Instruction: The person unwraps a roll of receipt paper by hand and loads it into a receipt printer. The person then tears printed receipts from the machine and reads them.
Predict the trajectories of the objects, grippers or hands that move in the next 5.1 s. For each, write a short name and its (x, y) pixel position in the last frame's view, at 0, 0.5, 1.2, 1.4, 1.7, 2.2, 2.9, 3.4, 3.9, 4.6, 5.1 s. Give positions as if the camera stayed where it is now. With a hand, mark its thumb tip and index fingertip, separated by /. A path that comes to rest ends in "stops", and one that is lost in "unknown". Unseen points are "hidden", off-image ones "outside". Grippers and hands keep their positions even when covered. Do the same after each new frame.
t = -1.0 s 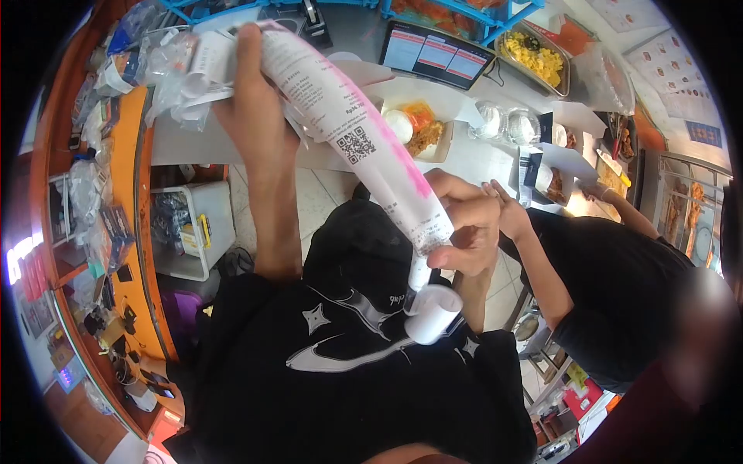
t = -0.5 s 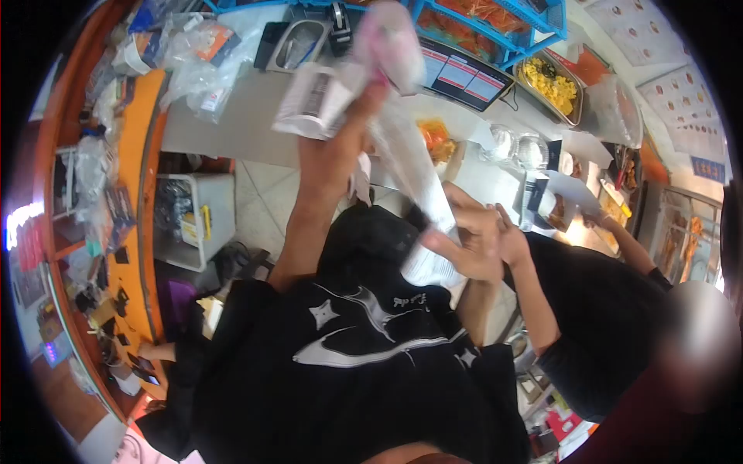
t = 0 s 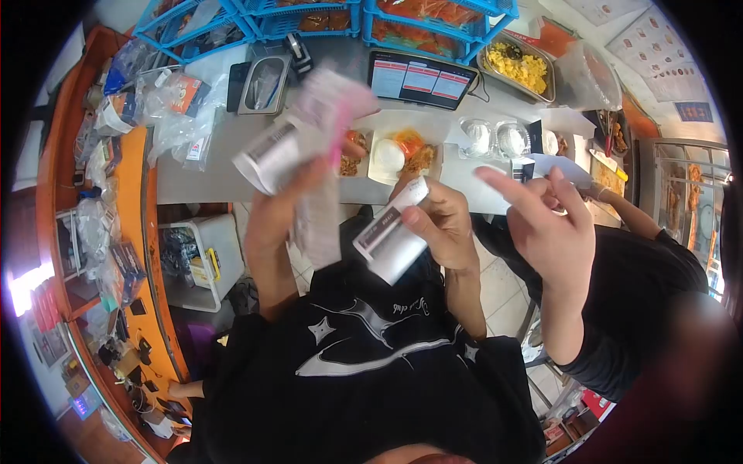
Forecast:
bunch of printed receipts: (304, 139) (286, 173) (348, 181) (345, 183) (308, 172) (416, 194) (359, 199) (356, 177) (349, 211) (314, 192) (330, 214)
curled receipt with black band: (391, 232) (396, 209) (391, 210) (412, 199) (459, 265) (447, 242) (394, 226) hidden hidden hidden hidden
left hand: (324, 156)/(332, 132) (308, 191)/(320, 165) (342, 225)/(355, 184) (356, 212)/(357, 172) (312, 163)/(323, 179) (452, 239)/(446, 195) (401, 230)/(378, 181) (403, 210)/(392, 177) (341, 232)/(348, 177) (311, 166)/(314, 149) (366, 210)/(343, 157)
right hand: (403, 212)/(396, 205) (418, 201)/(414, 197) (472, 223)/(483, 213) (522, 208)/(509, 203) (503, 233)/(506, 226) (464, 217)/(466, 212) (472, 234)/(474, 218) (402, 262)/(393, 265) (428, 262)/(413, 261) (419, 275)/(399, 268) (397, 267)/(388, 252)

